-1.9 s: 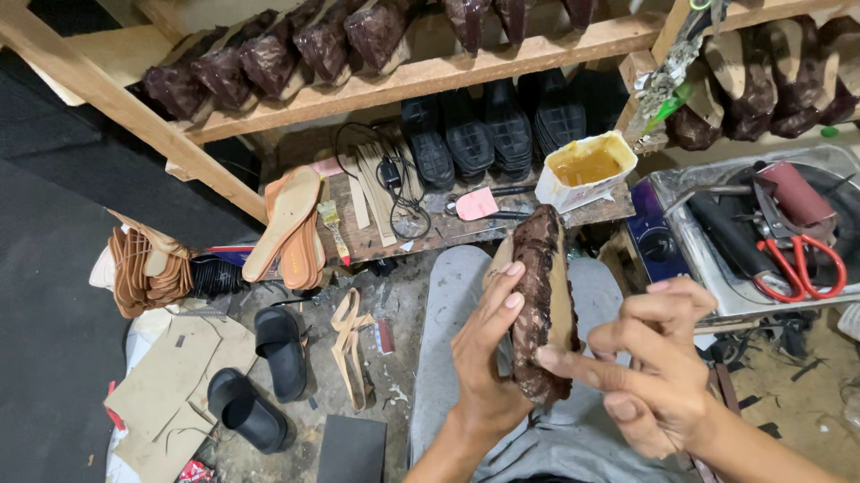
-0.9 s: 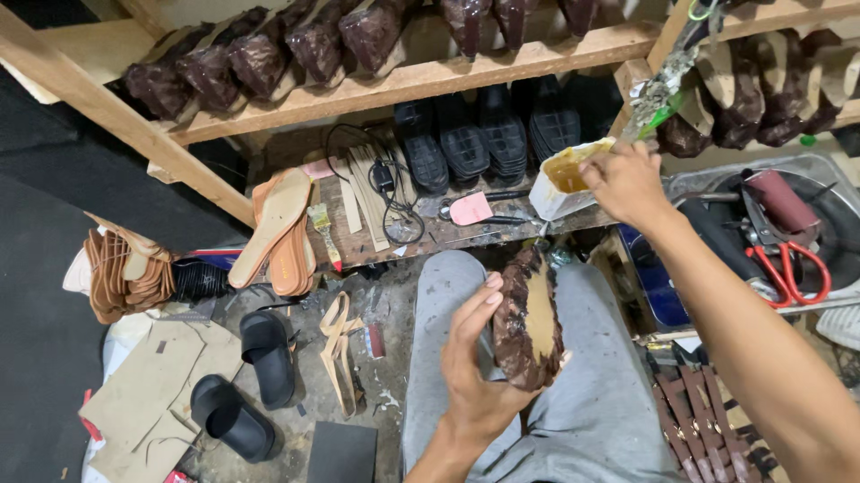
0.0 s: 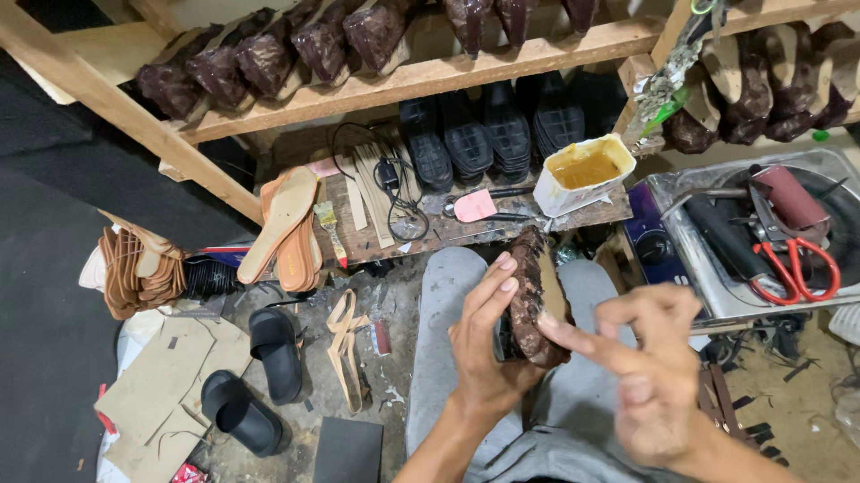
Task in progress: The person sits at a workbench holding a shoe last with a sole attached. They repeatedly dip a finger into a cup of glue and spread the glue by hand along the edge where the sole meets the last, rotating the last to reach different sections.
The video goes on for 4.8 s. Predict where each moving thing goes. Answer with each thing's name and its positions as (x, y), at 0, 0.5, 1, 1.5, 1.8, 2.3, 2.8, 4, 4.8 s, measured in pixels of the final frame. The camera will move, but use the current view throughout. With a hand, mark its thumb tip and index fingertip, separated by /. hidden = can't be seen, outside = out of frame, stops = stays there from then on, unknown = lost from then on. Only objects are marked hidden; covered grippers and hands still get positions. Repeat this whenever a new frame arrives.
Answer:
brown shoe on a last with tan insole: (536, 297) (539, 308) (541, 312) (540, 309) (540, 310) (541, 314) (545, 319) (553, 342) (516, 343)
left hand: (569, 337)/(513, 284) (569, 348)/(515, 291) (570, 355)/(516, 292) (573, 355)/(521, 295) (574, 357)/(521, 302) (572, 358)/(522, 306) (577, 367)/(524, 303) (583, 388)/(538, 290) (468, 333)/(466, 285)
right hand: (625, 367)/(555, 309) (622, 362)/(551, 315) (603, 380)/(560, 326) (610, 364)/(561, 325) (611, 351)/(564, 319) (610, 351)/(558, 320) (610, 368)/(558, 328) (595, 375)/(563, 329) (647, 150)/(616, 155)

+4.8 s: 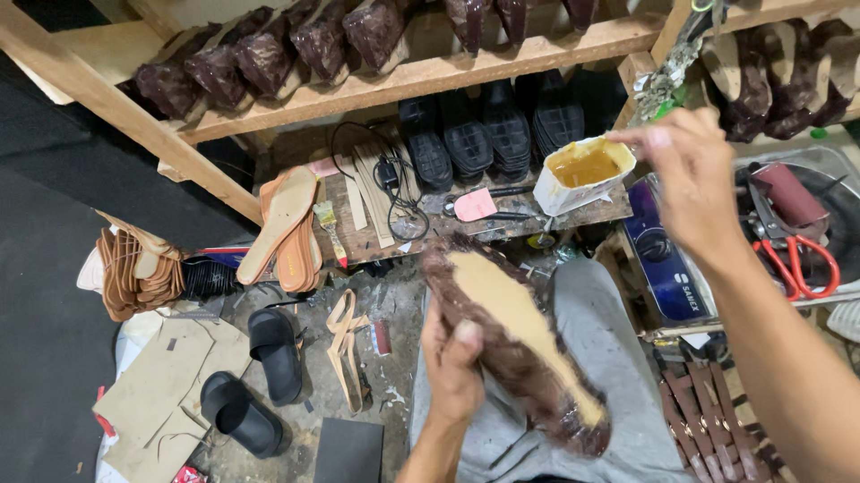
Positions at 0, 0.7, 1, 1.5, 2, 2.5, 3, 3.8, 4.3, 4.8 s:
brown shoe on a last with tan insole: (517, 342) (522, 356) (535, 355) (534, 361) (538, 371) (541, 375) (541, 376) (489, 360) (515, 363) (540, 367)
left hand: (470, 332)/(467, 284) (463, 350)/(471, 296) (504, 351)/(493, 287) (510, 359)/(494, 291) (509, 358)/(499, 294) (510, 357)/(506, 293) (508, 347)/(512, 293) (429, 302)/(486, 286) (464, 332)/(465, 297) (514, 336)/(509, 282)
right hand: (648, 148)/(617, 153) (610, 171)/(596, 189) (602, 356)/(539, 274) (563, 348)/(545, 280) (575, 351)/(545, 290) (576, 346)/(549, 289) (577, 345)/(550, 292) (666, 124)/(617, 132) (581, 162)/(612, 170) (617, 333)/(554, 277)

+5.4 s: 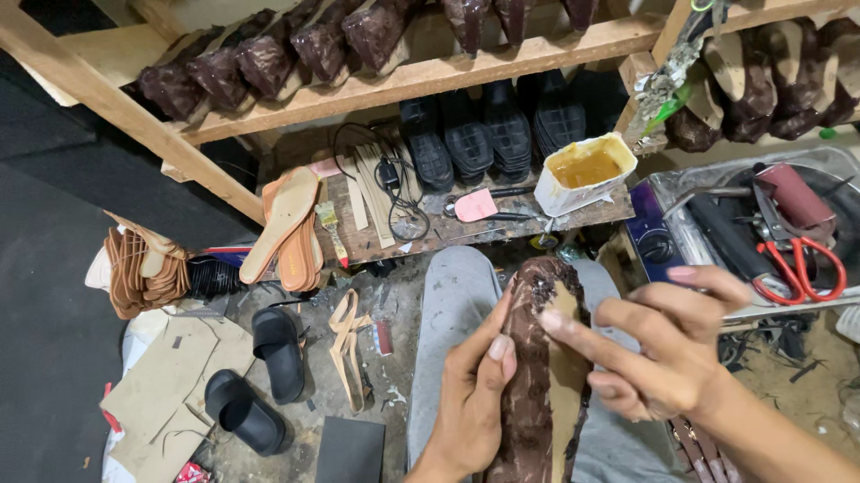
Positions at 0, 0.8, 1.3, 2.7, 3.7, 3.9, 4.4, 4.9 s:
brown shoe on a last with tan insole: (542, 376) (545, 381) (547, 383) (504, 358) (532, 370) (535, 372) (536, 377) (532, 380)
left hand: (506, 342)/(516, 291) (519, 358)/(522, 302) (514, 366)/(522, 305) (452, 329)/(469, 304) (500, 360)/(501, 287) (501, 359)/(505, 289) (497, 347)/(512, 291) (497, 346)/(510, 288)
right hand: (588, 359)/(553, 312) (596, 349)/(567, 311) (615, 328)/(577, 291) (579, 169)/(608, 175) (596, 383)/(550, 305) (592, 400)/(543, 320) (602, 425)/(545, 347) (590, 397)/(549, 349)

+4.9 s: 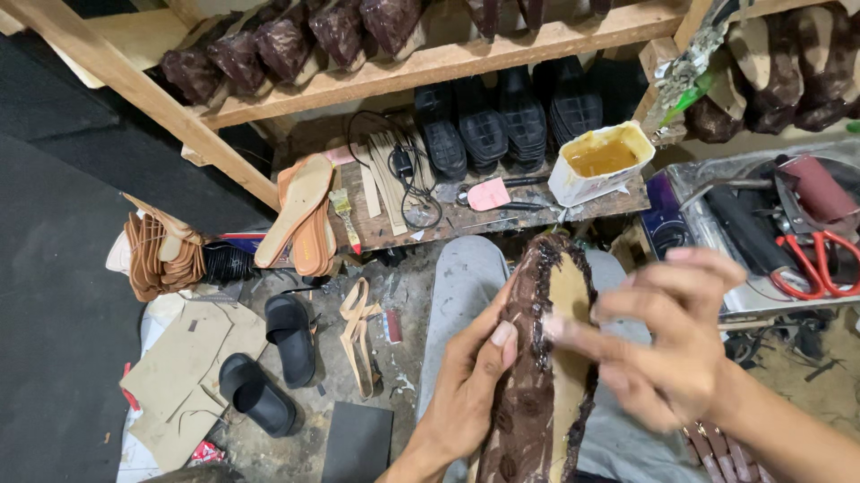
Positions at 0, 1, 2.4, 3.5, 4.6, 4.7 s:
brown shoe on a last with tan insole: (542, 365) (547, 369) (516, 334) (528, 346) (527, 337) (524, 336)
left hand: (508, 330)/(521, 275) (518, 343)/(529, 282) (482, 321)/(491, 272) (497, 338)/(502, 279) (492, 323)/(504, 266) (491, 322)/(501, 265)
right hand: (600, 381)/(559, 334) (608, 349)/(568, 300) (644, 304)/(552, 279) (581, 373)/(545, 309) (581, 401)/(547, 344) (577, 414)/(542, 358)

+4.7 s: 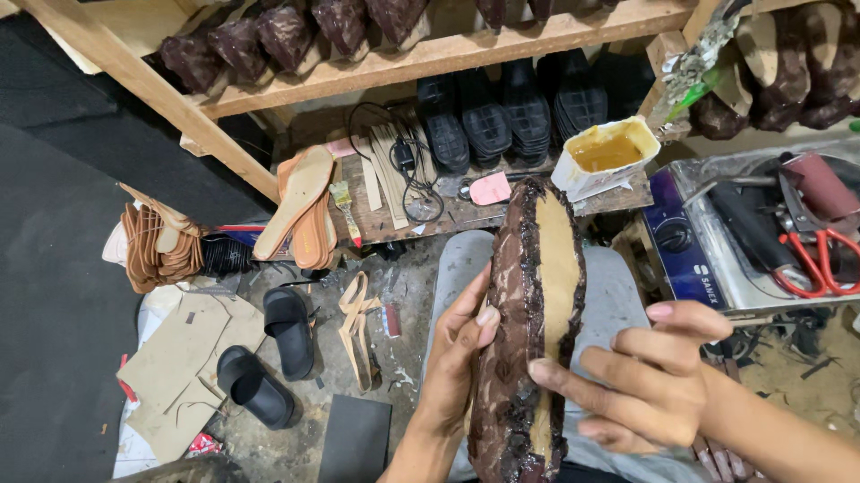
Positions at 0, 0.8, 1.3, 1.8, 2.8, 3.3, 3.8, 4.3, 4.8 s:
brown shoe on a last with tan insole: (527, 331) (500, 306) (518, 286) (532, 290) (528, 286) (532, 288) (531, 287) (539, 302) (540, 312)
left hand: (495, 318)/(504, 260) (451, 311)/(488, 291) (481, 294)/(491, 252) (499, 303)/(503, 245) (493, 303)/(500, 241) (494, 303)/(502, 241) (497, 301)/(503, 246) (497, 316)/(513, 254) (500, 322)/(518, 262)
right hand: (580, 410)/(546, 354) (609, 143)/(618, 138) (637, 225)/(595, 226) (585, 355)/(550, 274) (583, 411)/(539, 359) (575, 417)/(546, 373) (579, 437)/(543, 388) (589, 355)/(552, 316) (594, 370)/(553, 326)

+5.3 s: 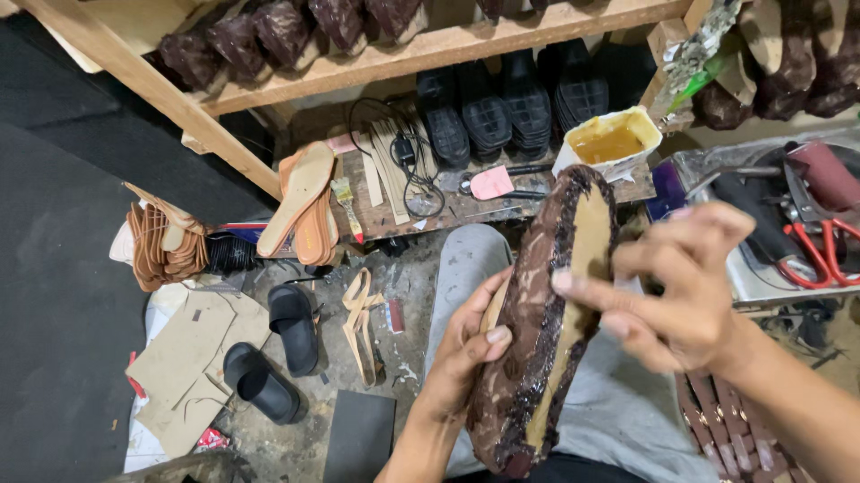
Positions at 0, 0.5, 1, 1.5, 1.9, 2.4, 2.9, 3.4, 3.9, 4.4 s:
brown shoe on a last with tan insole: (543, 319) (538, 330) (542, 338) (526, 331) (501, 298) (508, 291) (519, 285) (510, 285) (514, 300) (509, 280)
left hand: (500, 333)/(520, 268) (502, 351)/(519, 278) (504, 359)/(519, 285) (484, 344)/(509, 280) (457, 297)/(504, 279) (460, 290)/(506, 276) (477, 279)/(512, 268) (473, 282)/(509, 269) (472, 301)/(517, 285) (485, 286)/(549, 284)
right hand: (602, 318)/(569, 276) (611, 279)/(576, 243) (608, 257)/(582, 221) (573, 295)/(565, 242) (613, 195)/(608, 189) (593, 136)/(623, 137) (607, 199)/(574, 212) (572, 355)/(524, 318) (577, 298)/(542, 271) (602, 267)/(640, 189)

